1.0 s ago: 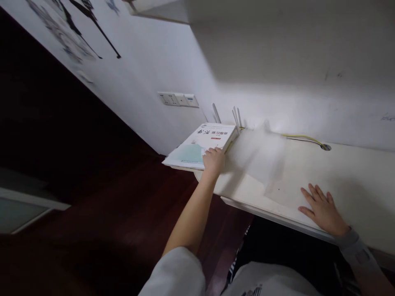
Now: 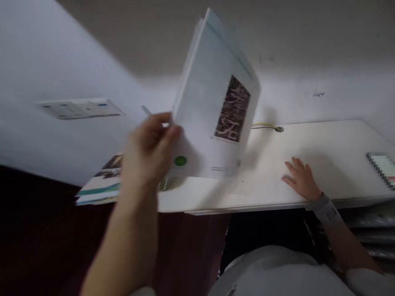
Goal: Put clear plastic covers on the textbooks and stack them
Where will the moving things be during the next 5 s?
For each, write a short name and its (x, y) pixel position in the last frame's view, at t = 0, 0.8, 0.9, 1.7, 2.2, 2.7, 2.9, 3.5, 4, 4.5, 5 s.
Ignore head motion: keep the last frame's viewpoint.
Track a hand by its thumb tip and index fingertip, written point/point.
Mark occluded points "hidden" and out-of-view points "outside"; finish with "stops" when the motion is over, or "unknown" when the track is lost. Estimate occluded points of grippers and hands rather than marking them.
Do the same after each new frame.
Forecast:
white and teal calligraphy textbook: (216, 107) (254, 167) (255, 166) (257, 163) (264, 162) (266, 162) (267, 161) (272, 161) stops
left hand: (175, 131)/(172, 124) (234, 174)/(226, 165) (237, 176)/(226, 169) (258, 188)/(249, 164) (299, 182)/(305, 173) (300, 184)/(304, 176) (307, 188)/(305, 175) (319, 195)/(312, 175) (310, 184)/(306, 171) (308, 181)/(306, 172) (296, 147)/(295, 141)
right hand: (283, 177)/(285, 164) (295, 180)/(297, 169) (296, 180)/(297, 169) (296, 180)/(297, 170) (309, 180)/(317, 170) (314, 177)/(310, 171) (316, 176)/(310, 171) (317, 174)/(312, 168) (318, 179)/(313, 172) (315, 178)/(313, 170) (307, 175)/(305, 166)

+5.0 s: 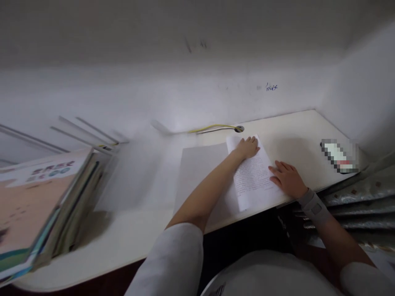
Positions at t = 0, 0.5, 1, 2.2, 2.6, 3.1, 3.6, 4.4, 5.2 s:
white and teal calligraphy textbook: (231, 175) (232, 177) (232, 176) (234, 173) (236, 171) (235, 172) (236, 171) (242, 171) (246, 170)
left hand: (259, 148)/(257, 141) (261, 149)/(259, 141) (262, 151)/(259, 142) (274, 174)/(263, 157) (278, 171)/(267, 155) (264, 177)/(256, 160) (267, 177)/(260, 160) unknown
right hand: (272, 178)/(269, 168) (266, 173)/(265, 161) (265, 166)/(262, 155) (278, 177)/(280, 162) (278, 177)/(278, 163) (277, 178)/(276, 163) (277, 179)/(275, 165) (278, 180)/(277, 165) (268, 179)/(267, 165)

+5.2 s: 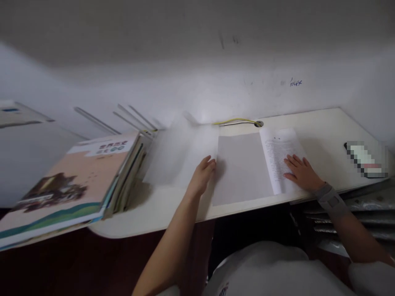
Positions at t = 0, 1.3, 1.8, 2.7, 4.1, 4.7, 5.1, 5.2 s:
white and teal calligraphy textbook: (264, 163) (269, 161) (271, 162) (268, 163) (277, 163) (294, 157) (293, 160) (294, 161)
left hand: (213, 163)/(211, 156) (214, 173)/(219, 164) (223, 170)/(225, 160) (275, 135)/(272, 143) (240, 159)/(242, 159) (293, 147)/(292, 154) (272, 163)/(263, 153) (272, 163)/(263, 152)
right hand: (285, 173)/(284, 160) (284, 174)/(284, 159) (275, 175)/(273, 161) (301, 151)/(288, 142) (283, 189)/(275, 176) (331, 148)/(314, 149) (310, 159)/(310, 160) (311, 159)/(310, 160)

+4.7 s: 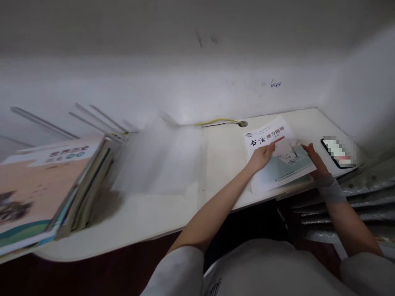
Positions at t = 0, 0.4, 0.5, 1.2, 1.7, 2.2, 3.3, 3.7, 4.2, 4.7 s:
white and teal calligraphy textbook: (276, 155) (276, 158) (277, 158) (269, 161) (263, 162) (259, 163) (258, 165) stops
left hand: (275, 145)/(274, 151) (256, 162)/(247, 153) (257, 162)/(248, 152) (240, 167)/(232, 155) (224, 172)/(221, 163) (228, 174)/(222, 164) (228, 174)/(224, 162) (253, 193)/(248, 170) (248, 197)/(253, 181) (247, 197)/(252, 183)
right hand: (308, 144)/(294, 146) (292, 156)/(292, 157) (292, 156)/(292, 156) (274, 157)/(267, 144) (232, 179)/(232, 162) (230, 165)/(230, 151) (229, 167)/(232, 155) (243, 150)/(245, 137) (243, 151)/(241, 137) (242, 151)/(241, 138)

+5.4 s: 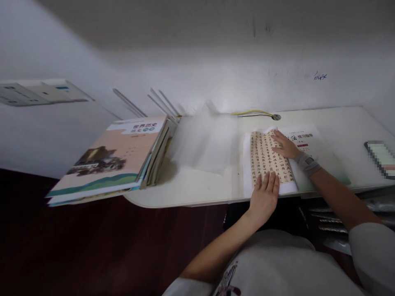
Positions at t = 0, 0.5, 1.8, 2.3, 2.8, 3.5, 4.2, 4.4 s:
white and teal calligraphy textbook: (288, 160) (287, 161) (289, 162) (293, 161) (302, 163) (304, 159) (290, 164) (291, 163)
clear plastic book cover: (239, 164) (239, 164) (236, 175) (279, 155) (307, 159) (314, 160) (299, 165) (300, 163)
left hand: (274, 190)/(278, 177) (275, 190)/(278, 179) (236, 173)/(226, 159) (266, 143)/(266, 131) (303, 151)/(292, 135) (288, 134)/(281, 128) (270, 131)/(266, 136) (275, 124)/(271, 128)
right hand: (271, 148)/(269, 135) (271, 147)/(270, 134) (269, 149)/(269, 137) (279, 151)/(274, 143) unknown

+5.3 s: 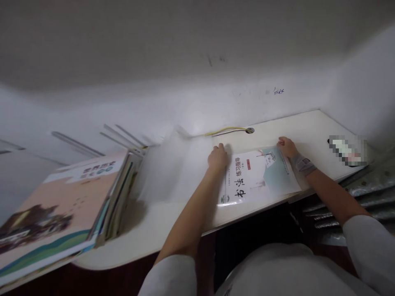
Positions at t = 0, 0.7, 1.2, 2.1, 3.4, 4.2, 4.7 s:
left hand: (226, 152)/(224, 147) (235, 166)/(229, 159) (225, 151)/(222, 154) (226, 154)/(225, 153) (240, 162)/(231, 156) (227, 156)/(224, 149) (225, 154)/(221, 159)
right hand: (281, 145)/(278, 140) (277, 160)/(279, 151) (279, 143)/(281, 144) (276, 142)/(277, 141) (271, 156)/(271, 146) (268, 151)/(265, 146) (280, 142)/(281, 143)

